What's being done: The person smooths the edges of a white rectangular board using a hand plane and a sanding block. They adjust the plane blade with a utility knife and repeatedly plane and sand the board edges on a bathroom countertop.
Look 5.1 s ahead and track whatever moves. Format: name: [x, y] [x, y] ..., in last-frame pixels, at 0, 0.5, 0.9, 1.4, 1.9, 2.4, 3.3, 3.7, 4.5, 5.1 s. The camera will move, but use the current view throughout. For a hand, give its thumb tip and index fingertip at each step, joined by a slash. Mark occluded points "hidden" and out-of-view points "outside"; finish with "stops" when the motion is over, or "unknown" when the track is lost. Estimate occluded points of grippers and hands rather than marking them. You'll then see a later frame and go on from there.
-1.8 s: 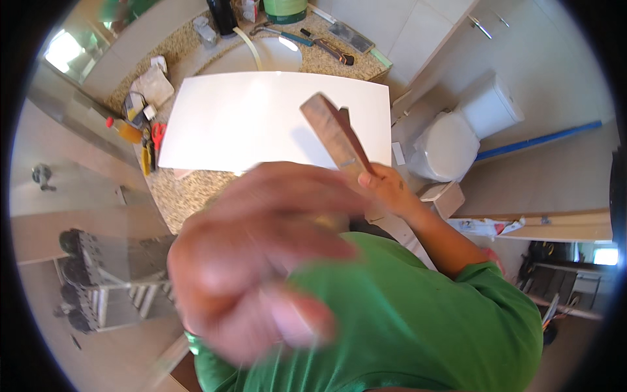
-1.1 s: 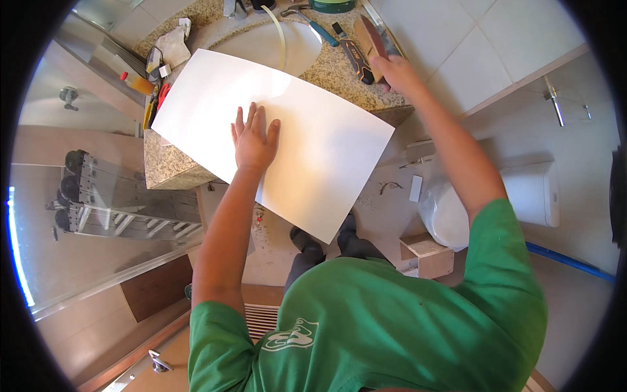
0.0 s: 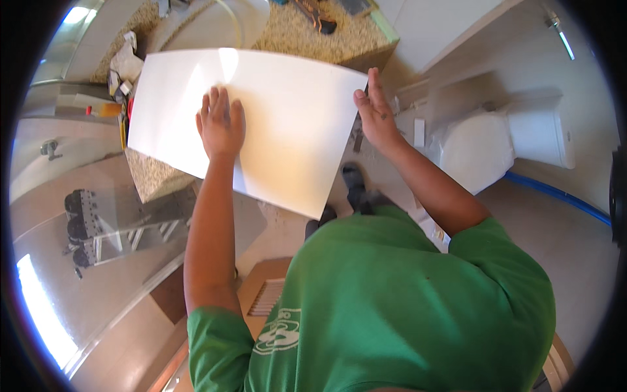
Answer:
flat gray sanding block: [355, 5] [355, 5] [355, 5] [355, 5] [355, 5] [355, 5] [355, 5] outside [401, 155] [370, 238]
right hand: [353, 89]/[372, 67] [322, 218]/[315, 206] [322, 215]/[316, 199] [318, 223]/[312, 223] [317, 224]/[312, 223] [323, 218]/[319, 220] [341, 2]/outside outside [411, 144]/[390, 133] [391, 225]/[374, 208]

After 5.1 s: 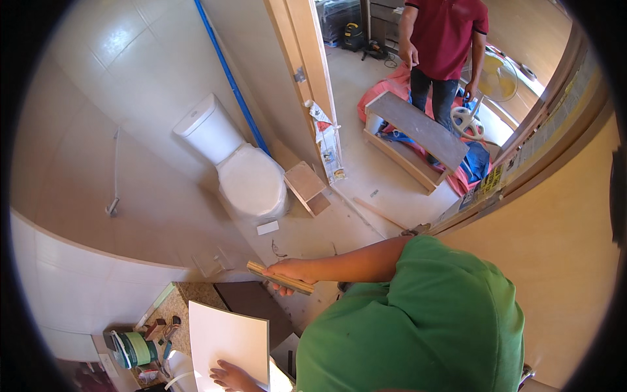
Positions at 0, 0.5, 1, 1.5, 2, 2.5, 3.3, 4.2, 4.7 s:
flat gray sanding block: [280, 279] [297, 283] [297, 314] [290, 324] [293, 318] [298, 324] [279, 305] [457, 171] [470, 153]
left hand: [219, 359]/[211, 369] [214, 352]/[202, 358] [207, 325]/[190, 320] [201, 326]/[187, 324] [204, 330]/[188, 323] [217, 332]/[195, 320] [215, 333]/[195, 322] [210, 328]/[194, 319] [210, 328]/[195, 319]
right hand: [262, 269]/[267, 279] [277, 267]/[281, 281] [275, 302]/[282, 307] [266, 316]/[271, 320] [271, 309]/[275, 311] [281, 318]/[281, 315] [260, 302]/[265, 302] [451, 154]/[469, 156] [471, 129]/[492, 135]

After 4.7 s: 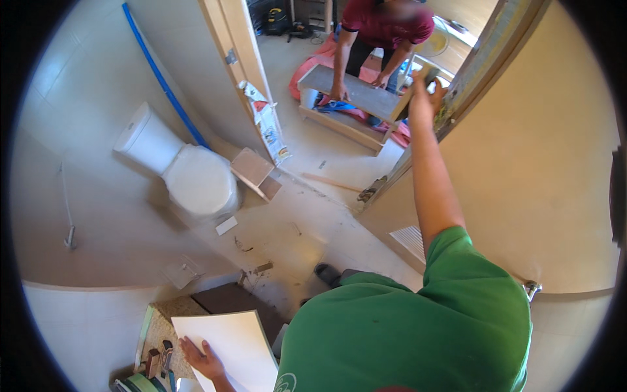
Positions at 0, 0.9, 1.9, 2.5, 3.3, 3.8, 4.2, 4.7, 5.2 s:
flat gray sanding block: [412, 93] [379, 200] [557, 148] [363, 247] [381, 244] [379, 233] [371, 233] [374, 236] [373, 238]
right hand: [409, 70]/[430, 75] [362, 200]/[372, 175] [584, 181]/[567, 107] [359, 259]/[363, 243] [371, 252]/[378, 243] [366, 241]/[371, 232] [362, 243]/[370, 232] [364, 246]/[373, 236] [363, 248]/[372, 237]

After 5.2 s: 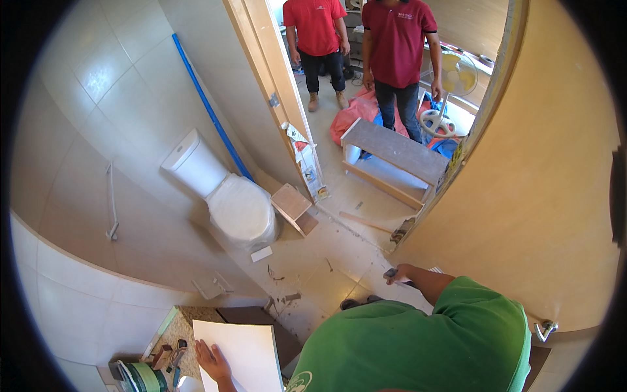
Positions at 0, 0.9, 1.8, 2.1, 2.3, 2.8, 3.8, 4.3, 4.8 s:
flat gray sanding block: [398, 277] [396, 280] [395, 287] [395, 288] [394, 287] [394, 286] [412, 262] [407, 253] [476, 162]
right hand: [387, 286]/[397, 276] [384, 289]/[395, 278] [385, 295]/[397, 283] [386, 297]/[398, 286] [385, 297]/[397, 284] [385, 295]/[396, 283] [397, 262]/[411, 247] [390, 254]/[400, 234] [469, 180]/[475, 127]

